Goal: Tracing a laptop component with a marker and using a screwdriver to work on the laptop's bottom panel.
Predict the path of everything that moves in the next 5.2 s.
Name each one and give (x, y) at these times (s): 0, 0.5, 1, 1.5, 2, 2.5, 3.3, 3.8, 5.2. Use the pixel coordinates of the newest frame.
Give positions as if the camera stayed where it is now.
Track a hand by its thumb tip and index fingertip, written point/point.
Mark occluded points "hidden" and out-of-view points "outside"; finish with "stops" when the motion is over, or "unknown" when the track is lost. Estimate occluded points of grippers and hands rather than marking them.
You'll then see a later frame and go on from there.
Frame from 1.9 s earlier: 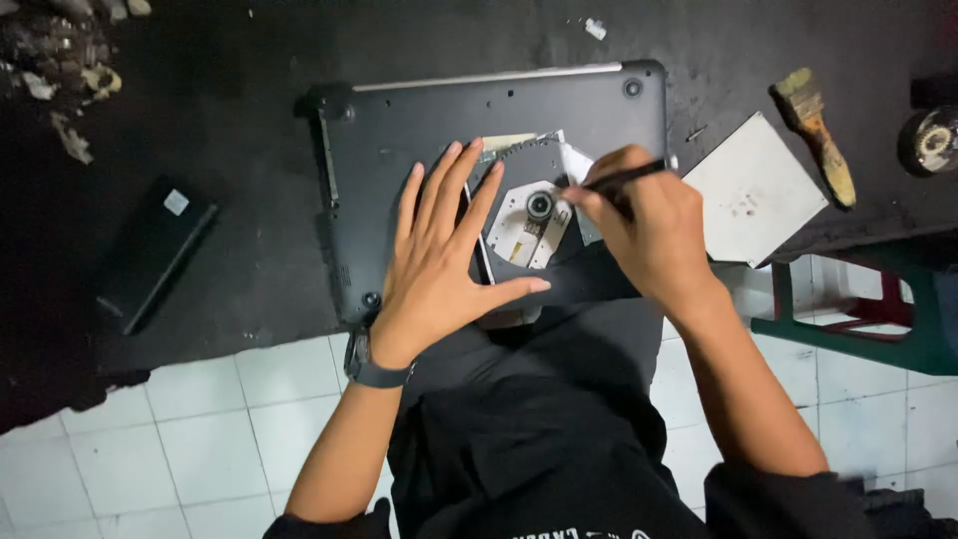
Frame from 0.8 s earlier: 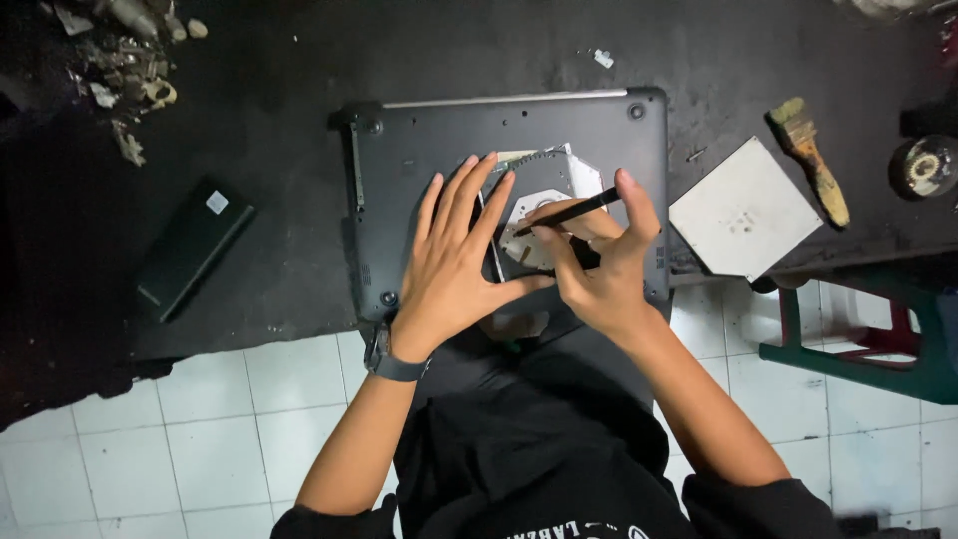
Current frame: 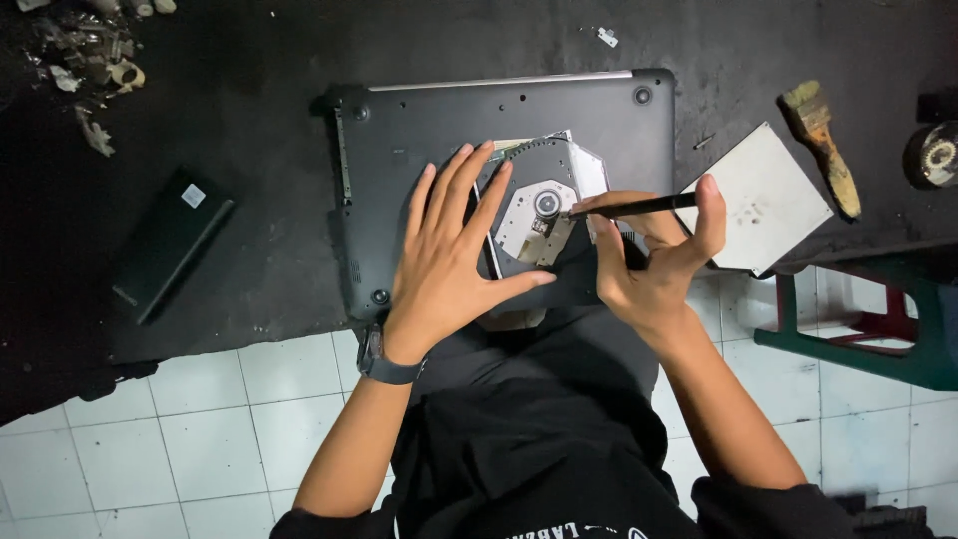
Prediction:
slim black screwdriver: (635, 207) (626, 205) (605, 202) (602, 208) (583, 235) (591, 223) (588, 241) (591, 235) (612, 210)
right hand: (600, 212)/(701, 186) (591, 210)/(679, 182) (575, 209)/(644, 185) (582, 213)/(645, 200) (562, 251)/(620, 218) (573, 226)/(622, 210) (560, 249)/(626, 219) (563, 246)/(627, 223) (579, 213)/(647, 200)

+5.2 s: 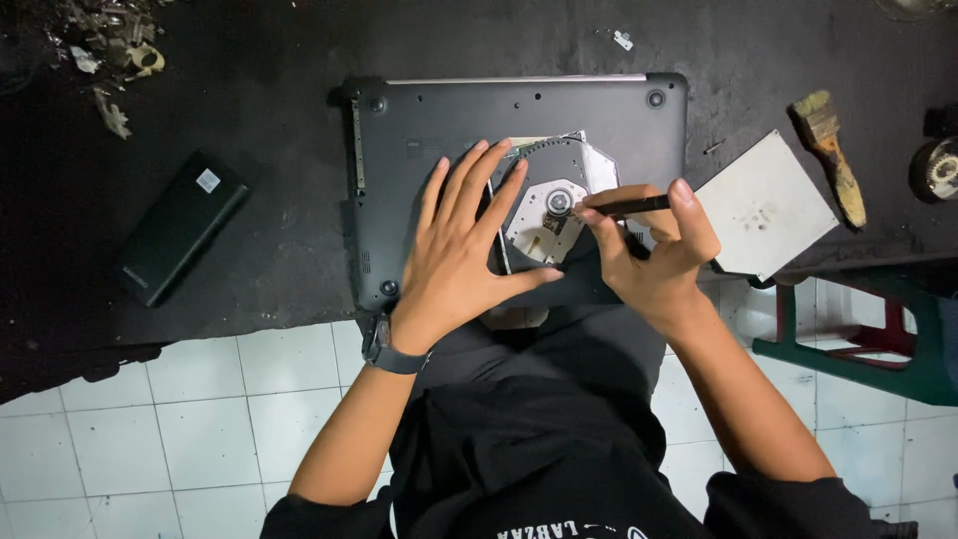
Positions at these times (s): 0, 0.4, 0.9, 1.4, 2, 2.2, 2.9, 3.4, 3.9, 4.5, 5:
slim black screwdriver: (626, 207) (624, 205) (628, 206) (618, 221) (589, 255) (622, 211) (600, 243) (594, 251) (587, 262) (621, 206) (584, 252)
right hand: (592, 210)/(662, 197) (592, 207)/(670, 196) (598, 208)/(672, 199) (593, 220)/(660, 220) (567, 257)/(637, 240) (595, 207)/(657, 213) (579, 241)/(642, 246) (570, 247)/(636, 250) (570, 259)/(622, 274) (593, 212)/(668, 197) (565, 259)/(621, 246)

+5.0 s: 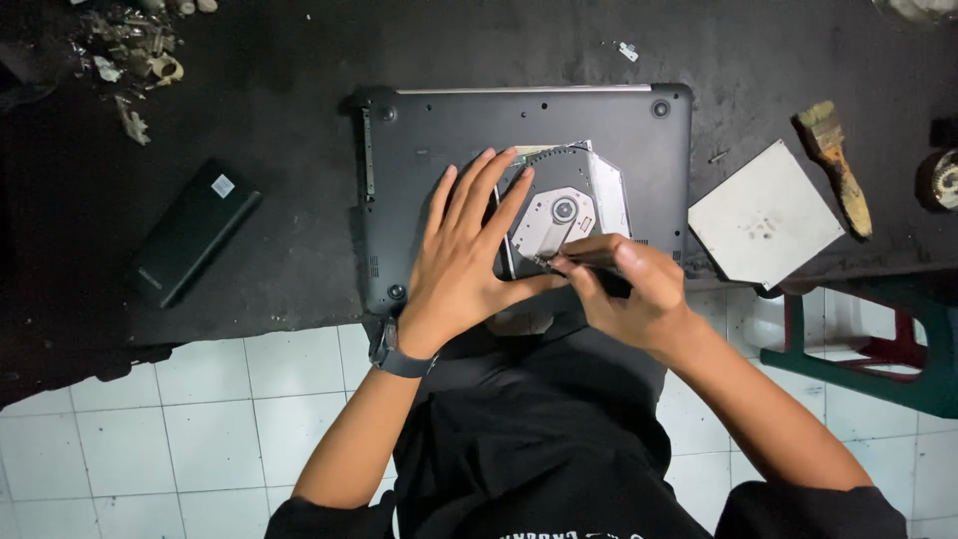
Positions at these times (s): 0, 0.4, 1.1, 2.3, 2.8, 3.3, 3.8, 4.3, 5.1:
slim black screwdriver: (587, 258) (590, 254) (596, 252) (607, 236) (609, 229) (618, 215) (605, 227) (610, 226) (700, 219)
right hand: (568, 264)/(623, 252) (571, 262)/(626, 242) (573, 253)/(634, 255) (578, 237)/(645, 232) (583, 232)/(648, 226) (594, 224)/(657, 209) (589, 230)/(643, 222) (592, 235)/(653, 222) (642, 211)/(769, 197)

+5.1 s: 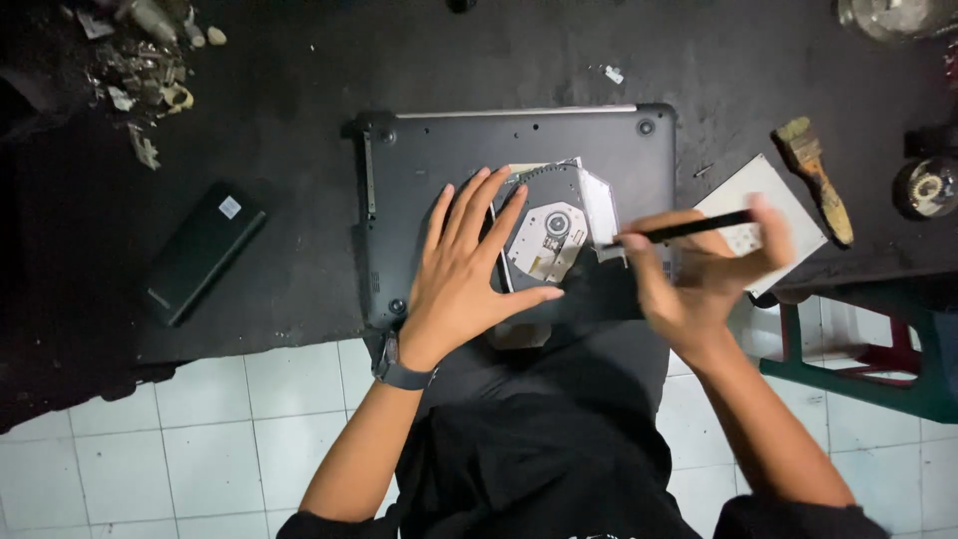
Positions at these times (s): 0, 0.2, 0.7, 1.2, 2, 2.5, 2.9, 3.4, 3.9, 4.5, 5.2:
slim black screwdriver: (681, 229) (751, 243) (691, 356) (735, 265) (716, 99) (708, 112) stops
laptop optical disc drive: (551, 231) (553, 231) (560, 236) (549, 237) (532, 240) (517, 232) stops
silver metal drive cover plate: (757, 219) (757, 219) (757, 219) (757, 219) (757, 219) (757, 219) (757, 219) (757, 219) (751, 227) (770, 223) (698, 230)
left hand: (559, 289)/(529, 186) (557, 290)/(532, 188) (565, 308)/(542, 188) (552, 305)/(528, 193) (522, 268)/(507, 206) (484, 238)/(463, 173) (486, 233)/(484, 194) (487, 236)/(489, 203) (489, 239)/(477, 185) (486, 243)/(457, 176) (462, 221)/(452, 160)
right hand: (630, 224)/(743, 208) (713, 257)/(844, 229) (706, 322)/(768, 275) (745, 273)/(802, 242) (709, 108)/(737, 64) (719, 241)/(747, 210) (749, 305)/(759, 291) (779, 285)/(768, 308) (779, 294)/(767, 296) (799, 278)/(796, 273) (771, 251)/(777, 225)

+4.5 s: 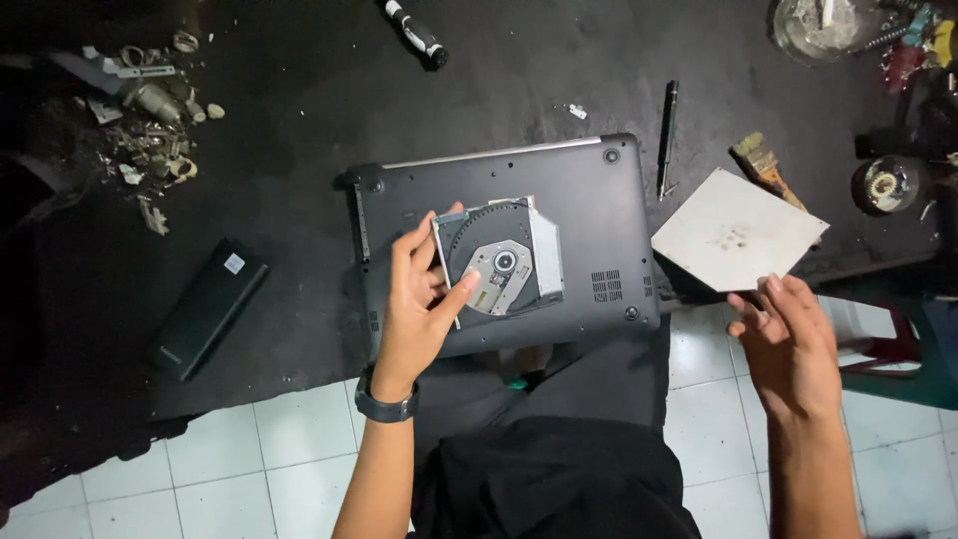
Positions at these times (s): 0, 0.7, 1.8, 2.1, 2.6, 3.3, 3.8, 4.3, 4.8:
laptop optical disc drive: (498, 260) (498, 261) hidden hidden hidden (507, 240) (525, 268) stops
silver metal drive cover plate: (737, 234) (669, 247) (502, 269) (503, 269) (505, 269) (510, 272) (529, 277) (526, 274) (539, 278)
left hand: (471, 278)/(439, 220) (447, 261)/(434, 206) (449, 265)/(439, 227) (452, 265)/(439, 227) (453, 266)/(441, 229) (454, 279)/(447, 243) (488, 291)/(489, 261) (471, 287)/(482, 255) (474, 290)/(493, 264)
right hand: (769, 282)/(766, 278) (736, 260)/(739, 236) (538, 218)/(508, 211) (539, 217)/(508, 211) (537, 214)/(506, 210) (561, 254)/(562, 234) (562, 257)/(563, 243) (565, 257)/(578, 237) (582, 258)/(598, 242)

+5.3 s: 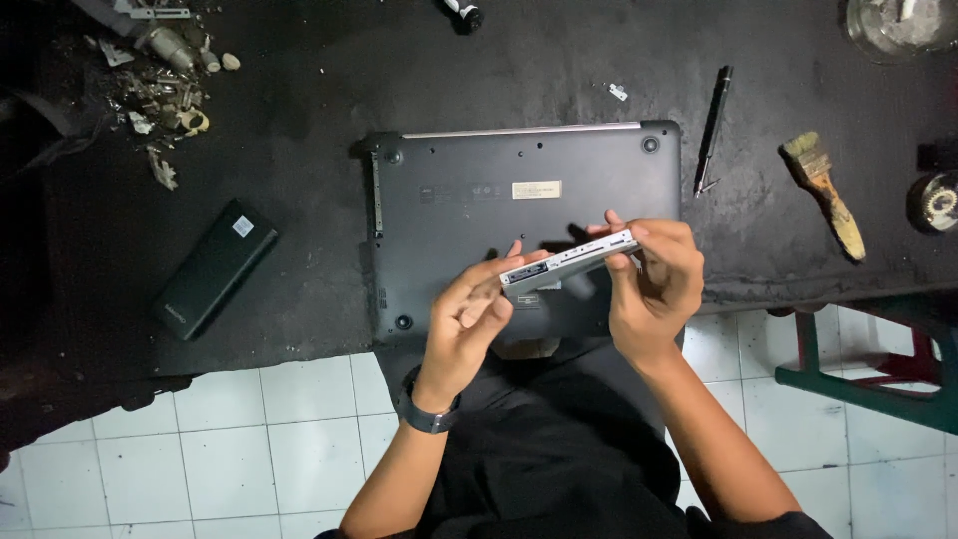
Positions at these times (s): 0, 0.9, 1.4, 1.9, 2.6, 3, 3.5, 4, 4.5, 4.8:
laptop optical disc drive: (566, 259) (555, 274) (556, 276) (560, 242) (517, 206) (503, 200) (539, 250) (573, 284) (558, 284) (562, 269)
silver metal drive cover plate: (569, 271) (556, 282) (559, 283) (557, 267) (522, 254) (509, 252) (549, 264) (578, 291) (561, 290) (563, 293)
left hand: (511, 299)/(525, 258) (554, 302)/(544, 253) (545, 282)/(550, 271) (512, 268)/(510, 254) (476, 259)/(480, 238) (471, 254)/(474, 227) (517, 286)/(508, 246) (544, 300)/(556, 274) (495, 301)/(547, 274) (495, 296)/(546, 267)
right hand: (614, 248)/(637, 229) (590, 265)/(596, 248) (578, 272)/(579, 253) (633, 262)/(598, 255) (591, 266)/(582, 256) (582, 265)/(571, 265) (579, 288)/(603, 250) (553, 296)/(551, 295) (550, 290)/(524, 299) (538, 292)/(531, 297)

